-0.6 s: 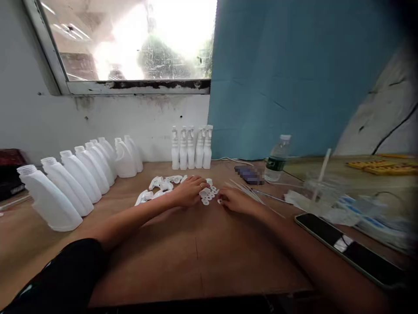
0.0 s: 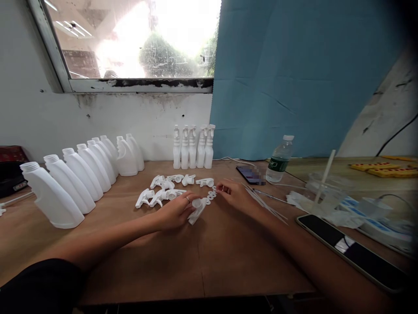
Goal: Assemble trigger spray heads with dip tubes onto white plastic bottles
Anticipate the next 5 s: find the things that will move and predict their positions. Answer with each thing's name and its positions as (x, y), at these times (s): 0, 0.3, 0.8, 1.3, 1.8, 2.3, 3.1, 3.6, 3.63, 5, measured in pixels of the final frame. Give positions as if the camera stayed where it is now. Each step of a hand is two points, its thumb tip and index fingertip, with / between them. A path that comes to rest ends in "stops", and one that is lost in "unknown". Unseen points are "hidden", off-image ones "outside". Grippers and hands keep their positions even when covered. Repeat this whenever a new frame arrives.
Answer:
white trigger spray head: (197, 210) (196, 226) (190, 227) (187, 225) (192, 224) (193, 221) stops
thin translucent dip tube: hidden hidden hidden hidden hidden hidden hidden (255, 181) (257, 179) (218, 185)
small white ring gasket: (215, 189) (200, 203) hidden hidden hidden hidden hidden hidden hidden hidden
left hand: (194, 205)/(204, 195) (190, 219)/(200, 206) (187, 223)/(201, 207) (190, 239)/(190, 219) (188, 232)/(194, 221) (188, 228)/(194, 218) (188, 226)/(193, 210) (189, 226)/(194, 209) stops
right hand: (218, 190)/(217, 191) (205, 202)/(205, 205) (202, 217)/(197, 218) (198, 227)/(194, 226) (200, 230)/(192, 222) (198, 226)/(189, 213) (248, 188)/(248, 192) (252, 162)/(249, 160) (251, 162)/(249, 159) (194, 203)/(199, 213)

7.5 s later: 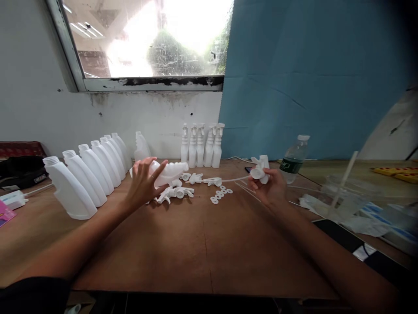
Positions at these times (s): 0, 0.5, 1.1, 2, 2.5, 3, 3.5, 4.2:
white trigger spray head: (260, 169) (260, 170) (224, 193) (223, 195) (225, 196) (226, 195) (231, 189) (235, 193)
white plastic bottle: (162, 173) (164, 185) (180, 204) (180, 206) (182, 208) (182, 209) (192, 211) (188, 217)
left hand: (164, 182)/(166, 162) (166, 196)/(171, 174) (181, 218)/(185, 195) (182, 220)/(186, 197) (183, 221)/(188, 199) (184, 221)/(188, 197) (186, 228)/(190, 197) (186, 212)/(191, 194)
right hand: (263, 169)/(257, 168) (262, 168)/(258, 168) (216, 204)/(215, 193) (212, 204)/(217, 189) (214, 199)/(220, 194) (213, 202)/(219, 192) (220, 209)/(213, 178) (220, 207)/(215, 183)

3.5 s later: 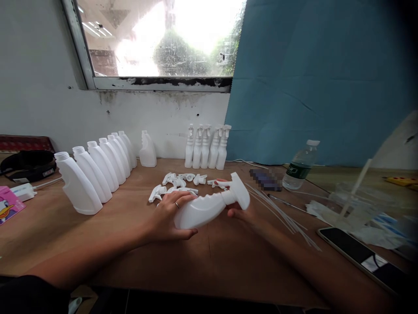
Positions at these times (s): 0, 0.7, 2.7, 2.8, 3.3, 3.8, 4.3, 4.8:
white trigger spray head: (237, 192) (242, 196) (184, 129) stops
white trigger spray head: (190, 192) (190, 192) (190, 192) (190, 192) (205, 212) stops
white plastic bottle: (198, 212) (195, 218) (182, 154) stops
small white ring gasket: hidden hidden (224, 201) (222, 201) (217, 202) (210, 201) (202, 209) hidden
left hand: (191, 228)/(196, 198) (192, 213)/(198, 195) (187, 193)/(188, 185) (185, 201)/(187, 191) (196, 218)/(202, 207) (199, 218)/(207, 207) (198, 217)/(203, 201) (199, 221)/(201, 213)
right hand: (226, 212)/(220, 180) (227, 210)/(222, 185) (252, 254)/(229, 246) (231, 214)/(219, 212) (220, 202)/(213, 200) (217, 202)/(206, 199) (209, 215)/(200, 206) (206, 222)/(199, 211)

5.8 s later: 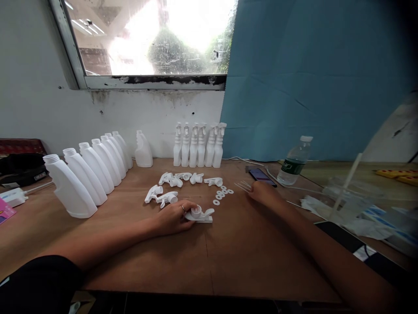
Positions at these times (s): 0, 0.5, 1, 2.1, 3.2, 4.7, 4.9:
white trigger spray head: (201, 215) (201, 215) (201, 214) (200, 215) (199, 216) (256, 166) (272, 162)
white plastic bottle: (143, 151) (143, 151) (143, 151) (143, 151) (143, 151) (161, 148) (168, 173)
thin translucent dip tube: hidden (239, 184) (247, 165) (206, 176) (202, 178) (216, 158) (239, 158)
left hand: (191, 222)/(196, 210) (192, 223)/(198, 208) (192, 223)/(199, 207) (192, 223)/(203, 205) (192, 223)/(201, 209) (164, 162)/(155, 145) (169, 185)/(167, 162)
right hand: (253, 193)/(251, 196) (241, 175)/(236, 167) (232, 181)/(228, 185) (196, 202)/(200, 204) (195, 203)/(202, 208) (262, 161)/(260, 162) (275, 158)/(274, 160)

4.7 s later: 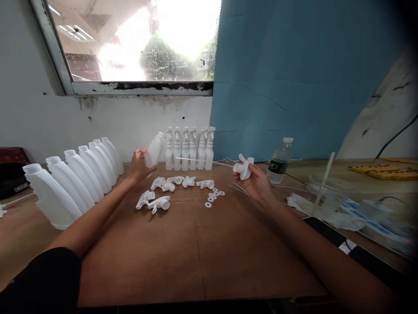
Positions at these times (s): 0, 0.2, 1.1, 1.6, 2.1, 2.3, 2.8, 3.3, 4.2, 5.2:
white trigger spray head: (244, 167) (257, 164) (217, 185) (213, 193) (212, 195) (212, 195) (211, 196) (211, 196) (219, 196) (224, 169)
white plastic bottle: (152, 153) (158, 178) (171, 199) (173, 206) (173, 208) (173, 207) (173, 209) (173, 209) (179, 217) (179, 215)
thin translucent dip tube: (206, 161) (228, 160) (205, 183) hidden hidden hidden hidden hidden hidden hidden
left hand: (156, 167)/(146, 150) (160, 190)/(158, 166) (163, 211)/(172, 189) (167, 219)/(178, 196) (166, 220)/(178, 197) (166, 220)/(178, 197) (167, 221)/(179, 198) (168, 221)/(178, 197) (171, 235)/(181, 201) (165, 206)/(174, 201)
right hand: (248, 163)/(248, 164) (261, 160)/(260, 161) (223, 180)/(220, 180) (207, 202)/(211, 188) (206, 201)/(211, 190) (206, 202)/(211, 191) (206, 201)/(211, 192) (205, 202)/(210, 190) (210, 207)/(207, 185) (222, 200)/(207, 176)

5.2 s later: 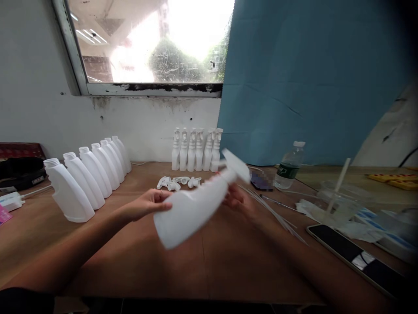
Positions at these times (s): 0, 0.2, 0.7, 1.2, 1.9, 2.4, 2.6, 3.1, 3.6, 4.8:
white trigger spray head: (234, 168) (141, 116) (156, 133) (167, 133) stops
white trigger spray head: hidden (166, 200) (166, 200) (166, 200) (182, 211) (198, 216) (196, 216) (197, 219) stops
white plastic bottle: (188, 212) (165, 155) (163, 157) (167, 156) stops
left hand: (172, 203)/(181, 199) (162, 165)/(158, 161) (167, 162)/(159, 159) (169, 162)/(163, 158) (186, 214)/(191, 209) (202, 226)/(202, 204) (203, 226)/(198, 208) (200, 228)/(200, 216) (200, 227)/(200, 214) (199, 227)/(197, 214)
right hand: (229, 200)/(214, 177) (215, 208)/(207, 196) (215, 208)/(206, 208) (216, 208)/(207, 208) (212, 210)/(210, 210) (209, 211)/(200, 208) (207, 220)/(196, 215) (204, 221)/(201, 221) (240, 188)/(240, 187) (242, 173)/(241, 175)

